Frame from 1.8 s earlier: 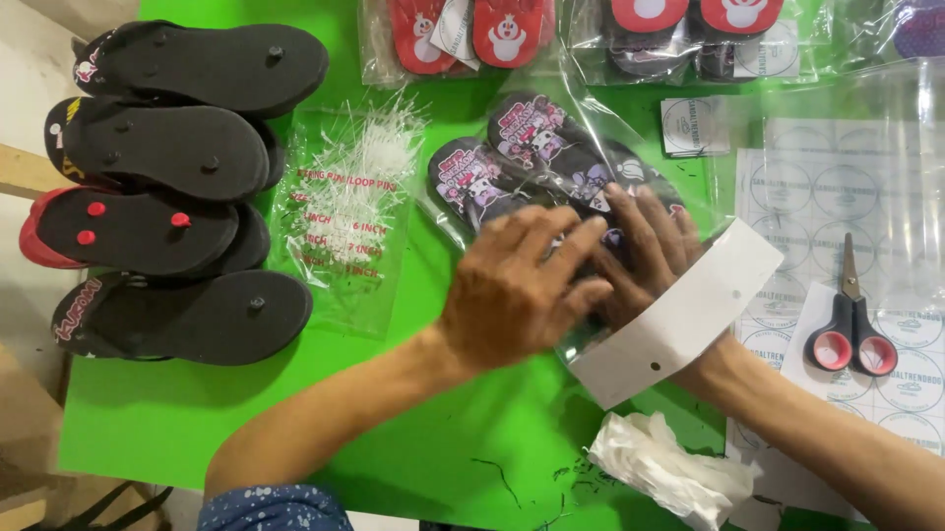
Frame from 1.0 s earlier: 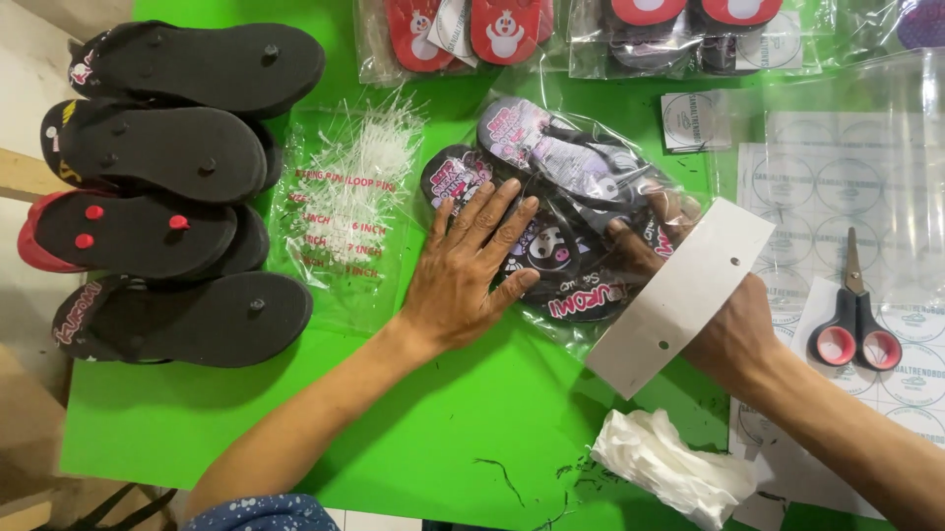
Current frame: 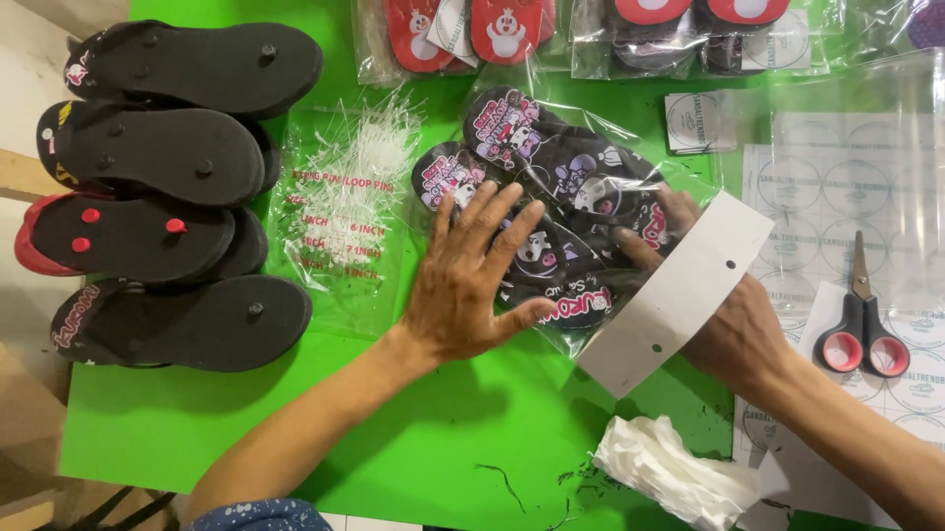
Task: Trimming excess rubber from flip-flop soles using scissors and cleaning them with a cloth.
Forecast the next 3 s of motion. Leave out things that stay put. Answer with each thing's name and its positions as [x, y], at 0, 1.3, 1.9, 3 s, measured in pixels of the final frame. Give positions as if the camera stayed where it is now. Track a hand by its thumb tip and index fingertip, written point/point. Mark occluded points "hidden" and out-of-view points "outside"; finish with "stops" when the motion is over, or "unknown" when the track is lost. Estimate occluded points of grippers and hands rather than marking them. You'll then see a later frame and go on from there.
clear bag with white header holding a pair of black Kuromi flip-flops: [576, 229] [560, 215] [567, 217] [577, 213]
small white paper logo label: [700, 121] [669, 113] [691, 109] [589, 245]
left hand: [554, 308]/[540, 207] [648, 337]/[659, 293] [646, 334]/[661, 293] [671, 296]/[651, 328]
right hand: [643, 292]/[626, 234] [658, 131]/[674, 128] [711, 113]/[706, 108] [681, 287]/[682, 312]

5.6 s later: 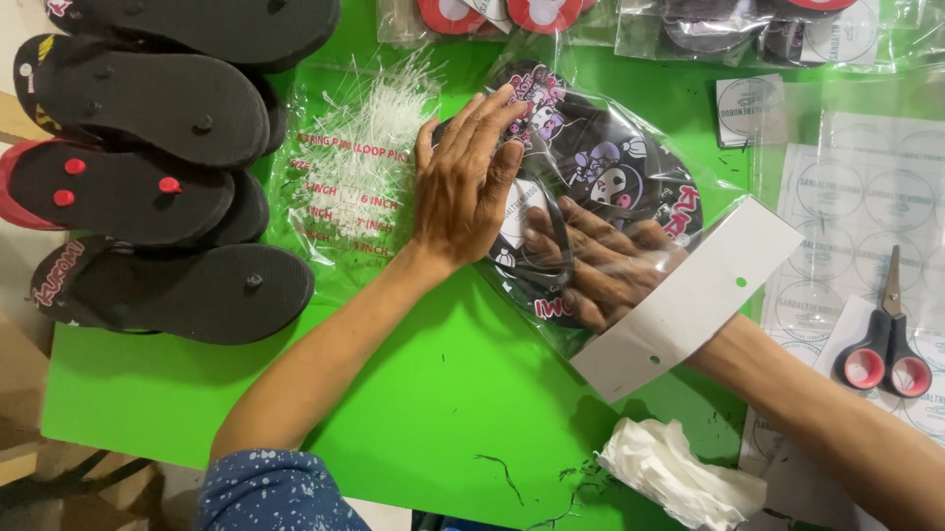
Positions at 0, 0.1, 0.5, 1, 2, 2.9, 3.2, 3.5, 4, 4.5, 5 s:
clear bag with white header holding a pair of black Kuromi flip-flops: [591, 221] [590, 221] [588, 222] [592, 222] [663, 204] [636, 120] [656, 147] [684, 170] [663, 162] [653, 108] outside
small white paper logo label: [523, 214] [521, 213] [518, 211] [518, 211] [613, 311] [706, 127] [679, 232] [675, 308] [660, 299] [709, 130] hidden
left hand: [513, 151]/[528, 106] [512, 151]/[525, 106] [552, 201]/[549, 122] [643, 350]/[650, 232] [588, 191]/[611, 197] [478, 53]/[531, 45] [522, 114]/[555, 103] [561, 81]/[515, 149] [525, 11]/[499, 122] outside outside
right hand: [611, 251]/[550, 214] [588, 283]/[545, 245] [739, 324]/[764, 339] [729, 254]/[741, 242] [796, 169]/[773, 127] [700, 231]/[750, 219] [807, 139]/[792, 88] [897, 27]/outside outside/[888, 50] [717, 211]/[717, 171] outside

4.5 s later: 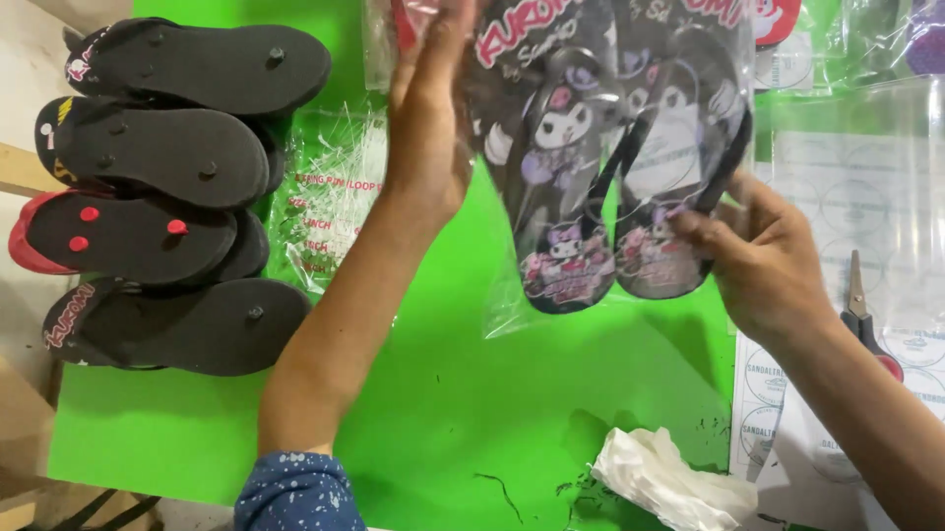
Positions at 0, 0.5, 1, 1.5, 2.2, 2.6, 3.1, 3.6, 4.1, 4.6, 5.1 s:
clear bag with white header holding a pair of black Kuromi flip-flops: [613, 133] [742, 15] outside outside [715, 2] outside outside stops
black Kuromi flip-flop: [207, 66] [207, 66] [207, 66] [207, 66] [207, 66] [207, 66] [207, 66] [207, 66] [218, 66] [222, 8] [725, 70]
left hand: [470, 21]/[481, 12] outside outside outside outside outside [503, 106]/[495, 94] [130, 119]/[102, 108] [111, 56]/[100, 43] outside/[6, 1] outside/[250, 3]
right hand: [678, 222]/[677, 186] outside outside outside [805, 4]/[832, 9] outside [754, 76]/[786, 51] [444, 167]/[438, 124] [278, 59]/[329, 35] [319, 11]/outside [889, 133]/[912, 60]

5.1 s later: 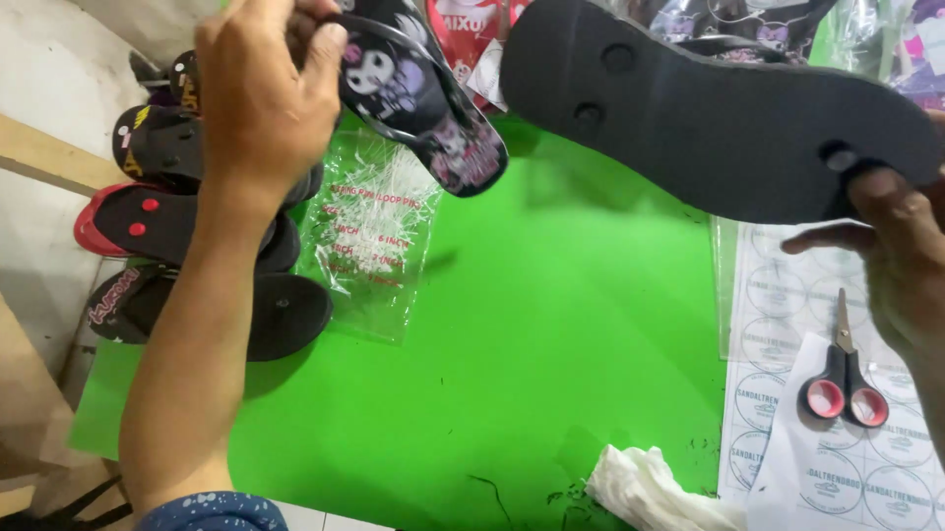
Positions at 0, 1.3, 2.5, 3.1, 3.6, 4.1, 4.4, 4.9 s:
black Kuromi flip-flop: [716, 125] [588, 258] stops
black Kuromi flip-flop: [411, 91] [504, 260] [525, 183] [534, 211] [527, 221] stops
scissors with black and red handles: [843, 363] [838, 363] [690, 351] [664, 335] [646, 338] [643, 339] stops
left hand: [337, 32]/[323, 49] [546, 290]/[481, 186] [514, 208]/[492, 166] [523, 234]/[491, 202] [519, 237]/[496, 200] [520, 243]/[494, 213] [520, 242]/[495, 205] [521, 240]/[494, 201]
right hand: [857, 186]/[875, 127] [822, 390]/[859, 340] [676, 402]/[698, 311] [657, 367]/[668, 305] [655, 382]/[649, 311] [654, 384]/[646, 319] [656, 386]/[643, 320] [659, 385]/[640, 325]

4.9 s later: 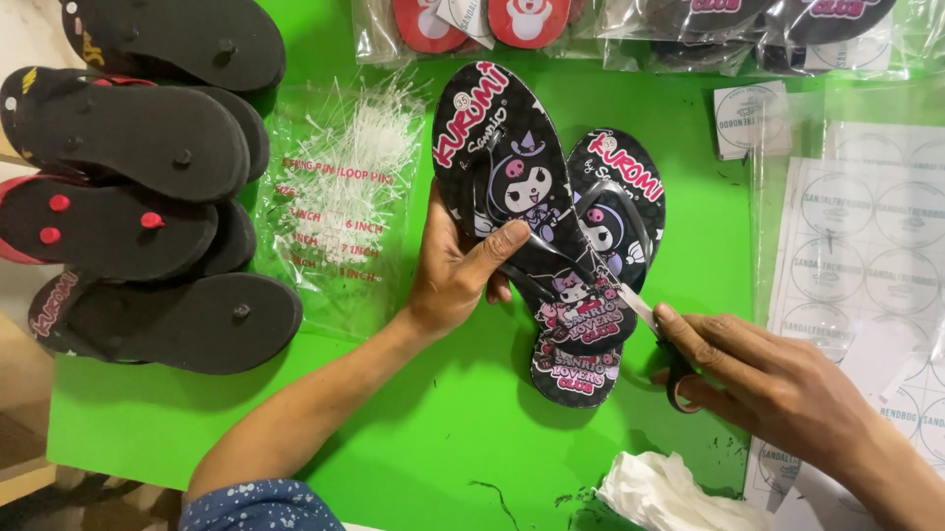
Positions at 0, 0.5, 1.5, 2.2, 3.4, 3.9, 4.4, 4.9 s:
black Kuromi flip-flop: [529, 207] [600, 234] [519, 219] [535, 225] [531, 224] [527, 217] [510, 204] [503, 200]
scissors with black and red handles: [661, 332] [660, 338] [655, 353] [640, 353] [642, 356] [640, 355] stops
left hand: [520, 230]/[485, 174] [556, 296]/[573, 217] [541, 287]/[545, 185] [555, 283]/[569, 231] [566, 292]/[566, 230] [568, 296]/[563, 233] [565, 302]/[539, 220] [574, 313]/[539, 213]
right hand: [683, 381]/[664, 319] [671, 373]/[660, 304] [639, 385]/[666, 342] [644, 379]/[653, 346] [637, 385]/[651, 349] [642, 388]/[652, 351] stops

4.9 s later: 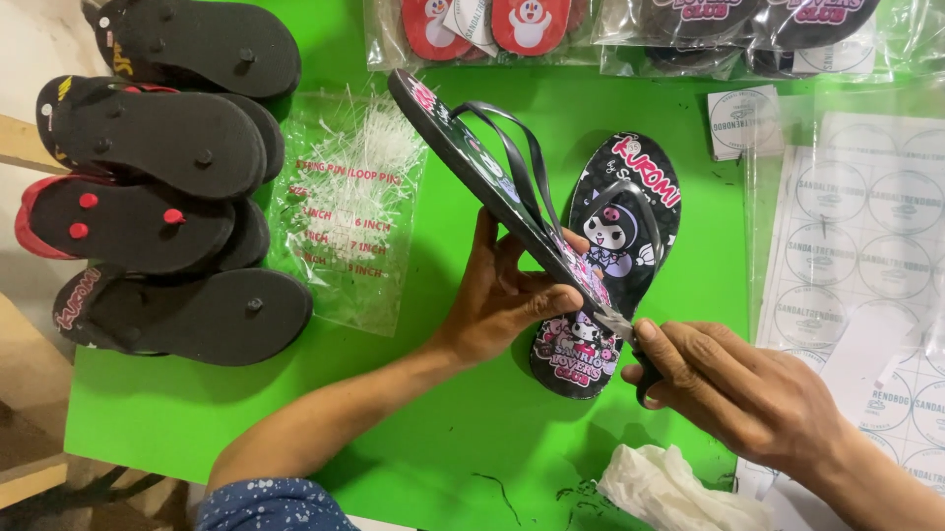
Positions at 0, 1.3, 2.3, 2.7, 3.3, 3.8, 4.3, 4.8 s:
black Kuromi flip-flop: [502, 195] [490, 190] [500, 200] [512, 200] [516, 205] [522, 211] [524, 215] [532, 221]
left hand: [570, 301]/[537, 208] [576, 317]/[532, 207] [592, 339]/[562, 235] [594, 339]/[560, 221] [593, 335]/[564, 228] [598, 342]/[569, 230] [594, 338]/[575, 235] [603, 352]/[587, 248]

